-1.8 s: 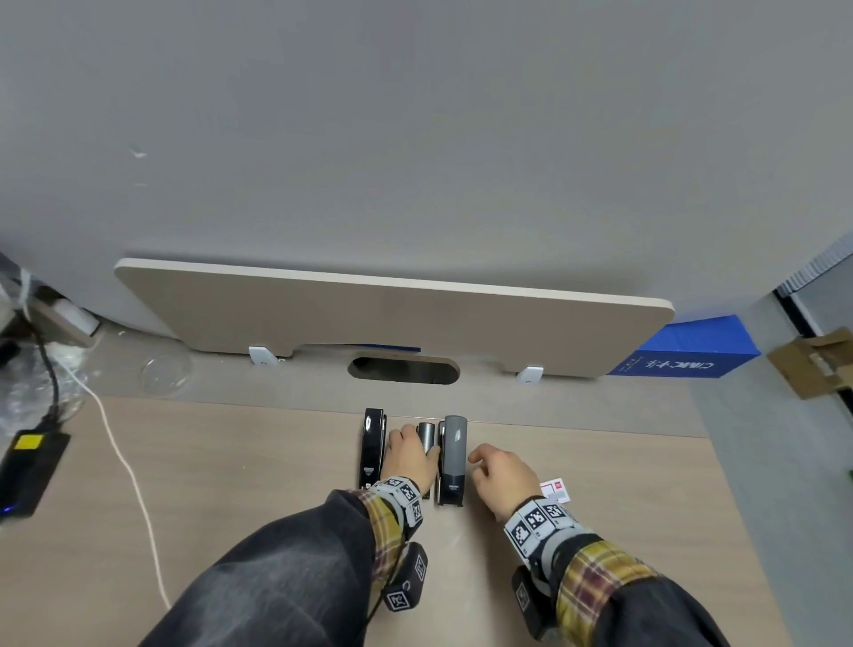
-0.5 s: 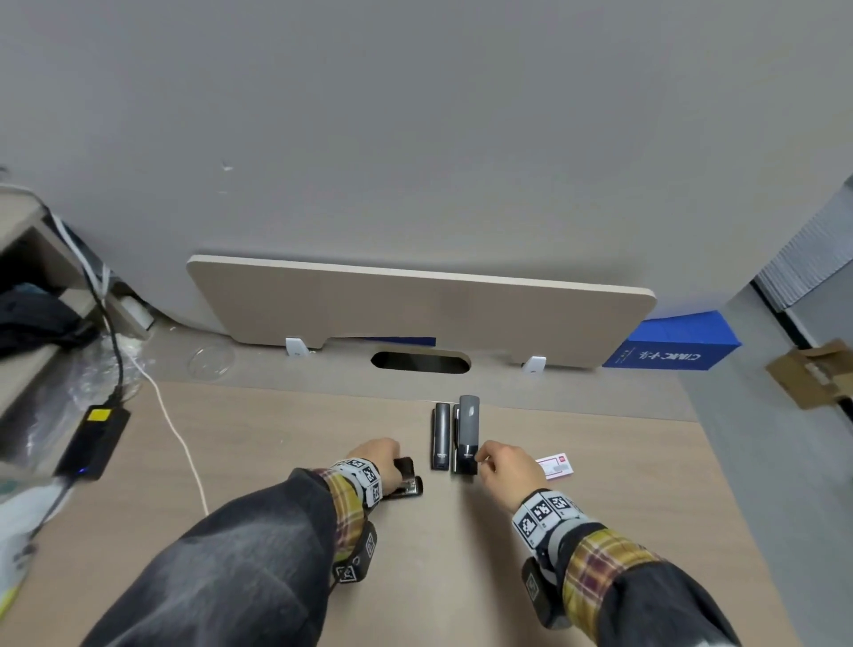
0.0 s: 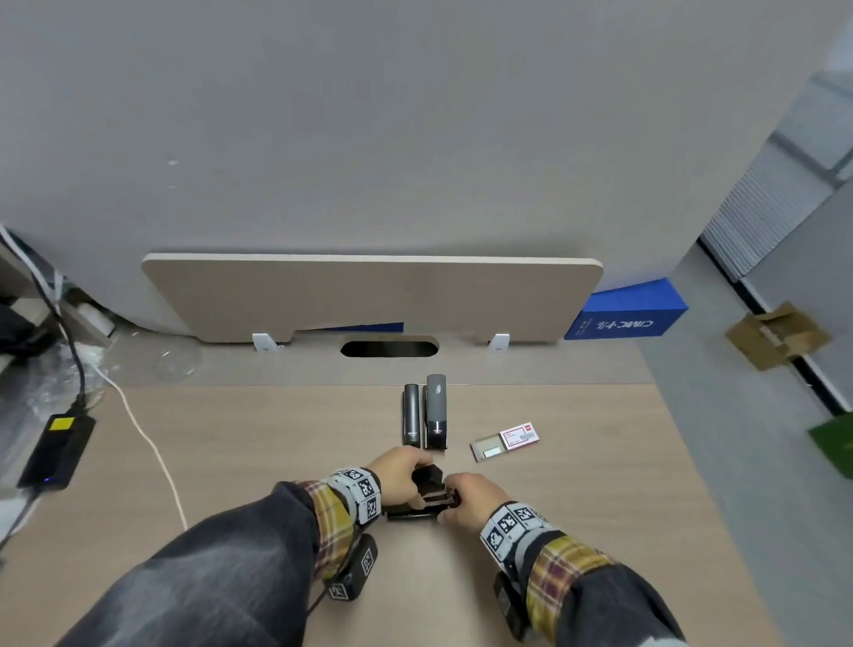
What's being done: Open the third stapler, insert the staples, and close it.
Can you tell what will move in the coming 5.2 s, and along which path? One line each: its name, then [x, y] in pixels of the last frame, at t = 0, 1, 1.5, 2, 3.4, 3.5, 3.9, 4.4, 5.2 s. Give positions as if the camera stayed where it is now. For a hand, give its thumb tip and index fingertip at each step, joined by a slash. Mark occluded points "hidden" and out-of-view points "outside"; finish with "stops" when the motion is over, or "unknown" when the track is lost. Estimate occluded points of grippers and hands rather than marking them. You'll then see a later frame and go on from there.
black stapler: [421, 499] [446, 515] [446, 515] [449, 515] [456, 463] [456, 463] [457, 460] [457, 460] [462, 468]
strip of staples: hidden [493, 451] [493, 451] [493, 451] hidden hidden [473, 455] [476, 457] [485, 428]
left hand: [424, 504]/[426, 478] [398, 517]/[411, 516] [407, 519]/[399, 511] [412, 516]/[399, 503] [438, 472]/[441, 460] [440, 471]/[443, 459] [440, 470]/[443, 459] [440, 472]/[442, 460] [480, 424]/[480, 429]
right hand: [442, 515]/[444, 499] [506, 523]/[498, 527] [524, 510]/[517, 516] [500, 528]/[494, 503] [501, 438]/[507, 443] [493, 440]/[502, 443] [490, 444]/[497, 443] [488, 451]/[496, 452] [465, 438]/[482, 426]

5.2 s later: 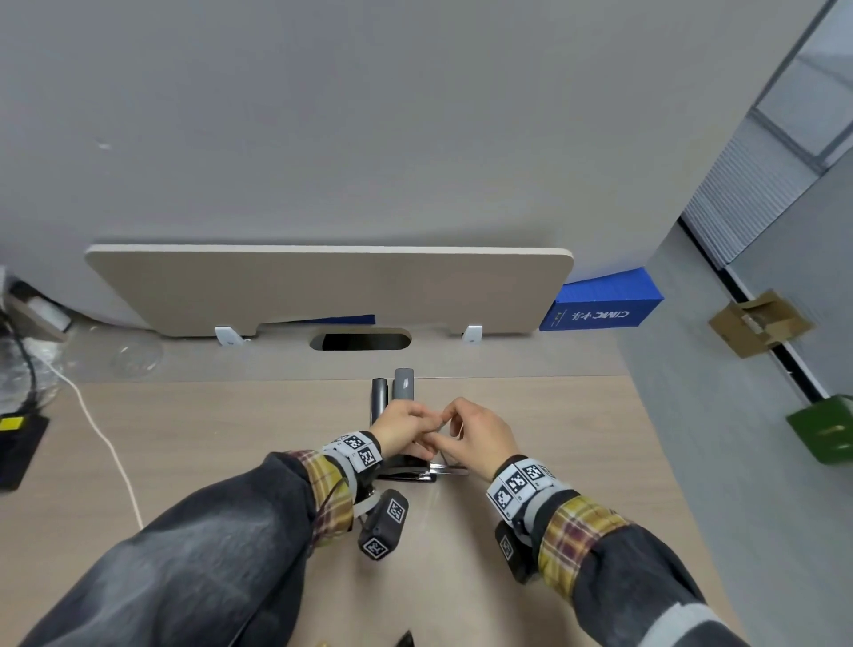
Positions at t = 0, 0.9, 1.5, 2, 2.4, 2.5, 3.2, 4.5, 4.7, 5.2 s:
black stapler: [404, 471] [404, 471] [404, 471] [404, 471] [404, 471] [404, 471] [404, 471] [420, 472] stops
strip of staples: [445, 426] [430, 442] hidden hidden hidden hidden [433, 445] [455, 466] [456, 468] [447, 468]
left hand: [441, 421]/[442, 426] [427, 439]/[432, 438] [414, 450]/[417, 450] [419, 447]/[421, 448] [416, 446]/[418, 447] [415, 446]/[418, 447] [428, 435]/[424, 443] [430, 440]/[428, 453] [431, 440]/[429, 452] [432, 447]/[432, 452]
right hand: [424, 436]/[444, 424] [436, 442]/[445, 432] [435, 465]/[447, 463] [439, 464]/[448, 461] [442, 464]/[444, 463] [439, 463]/[444, 460] [445, 448]/[441, 450] [462, 467]/[466, 464] [462, 471]/[465, 469] [455, 478]/[445, 469]

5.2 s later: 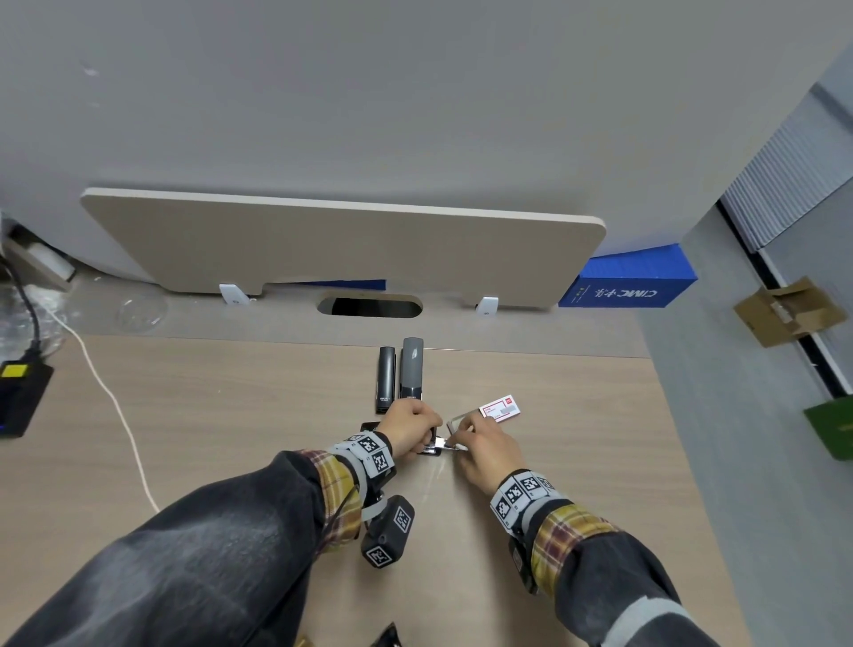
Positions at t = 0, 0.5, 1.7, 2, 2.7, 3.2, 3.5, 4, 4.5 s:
black stapler: [429, 446] [420, 454] [419, 439] [417, 438] [417, 437] [418, 438] [419, 439] [414, 436] [409, 437]
strip of staples: [453, 443] [436, 428] [457, 443] [447, 441] [449, 441] [449, 444] [449, 445] [459, 446] hidden
left hand: [439, 421]/[439, 426] [424, 435]/[448, 410] [413, 419]/[421, 412] [411, 434]/[419, 425] [419, 436]/[416, 422] [420, 436]/[416, 422] [419, 435]/[416, 423] [411, 444]/[417, 426] [395, 443]/[396, 428]
right hand: [461, 453]/[451, 444] [458, 430]/[441, 406] [468, 436]/[470, 438] [454, 439]/[455, 439] [454, 450]/[451, 438] [467, 454]/[462, 450] [464, 452]/[452, 449] [493, 447]/[489, 449] [467, 457]/[459, 460]

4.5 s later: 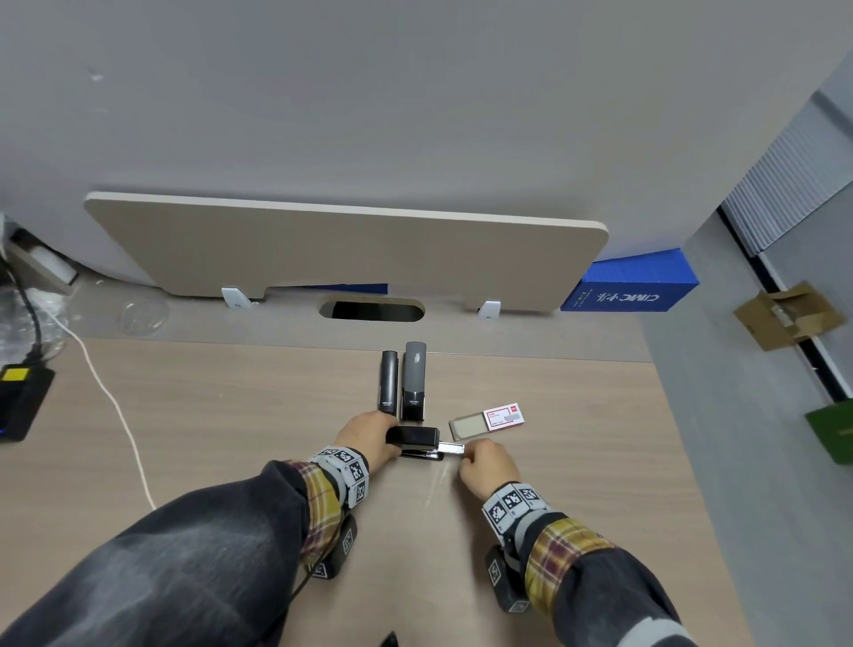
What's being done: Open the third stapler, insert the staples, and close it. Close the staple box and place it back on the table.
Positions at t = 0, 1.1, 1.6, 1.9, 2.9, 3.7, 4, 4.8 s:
black stapler: [412, 442] [366, 430] [337, 382] [330, 364] [347, 380] [344, 361] [339, 374] [339, 374]
small dark metallic stapler: [388, 383] [388, 383] [388, 383] [376, 377] [382, 365] [371, 371] [382, 354] [380, 374]
left hand: [398, 447]/[399, 432] [368, 448]/[361, 432] [334, 393]/[323, 390] [328, 370]/[314, 367] [345, 380]/[331, 371] [345, 346]/[331, 351] [401, 369]/[395, 374] [457, 431]/[454, 435]
right hand: [470, 462]/[462, 465] [444, 420]/[439, 427] [439, 385]/[437, 386] [385, 354]/[376, 341] [369, 389]/[372, 379] [465, 371]/[473, 370] [439, 424]/[485, 400] [474, 428]/[493, 414]

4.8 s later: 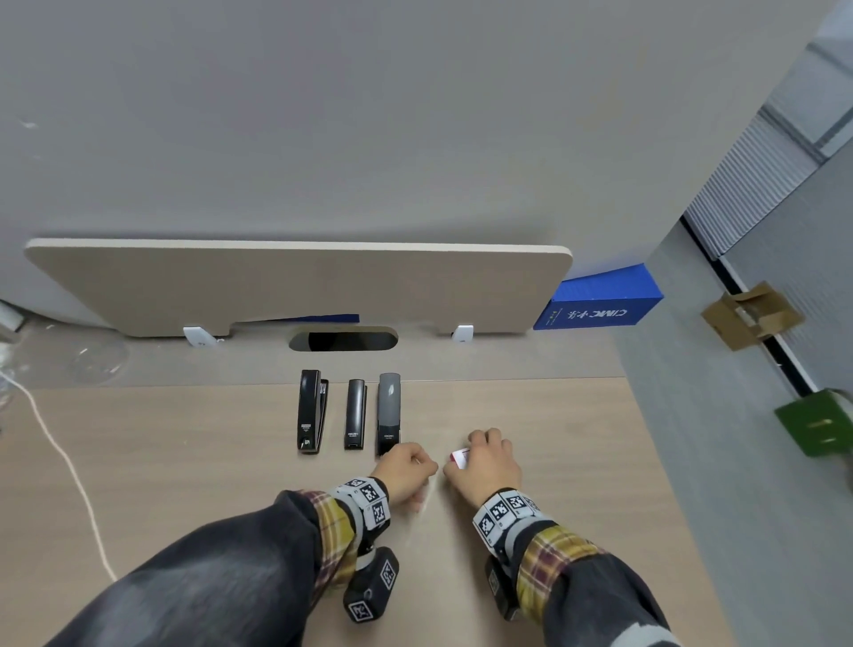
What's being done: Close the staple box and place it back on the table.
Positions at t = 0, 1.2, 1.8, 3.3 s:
small white and red staple box: [461, 458] [429, 470] [427, 471] [434, 391]
left hand: [434, 466]/[431, 470] [415, 459]/[406, 448] [408, 462]/[404, 454] [383, 397]/[390, 399]
right hand: [451, 460]/[471, 443] [440, 472]/[434, 449] [441, 473]/[432, 448] [432, 411]/[458, 404]

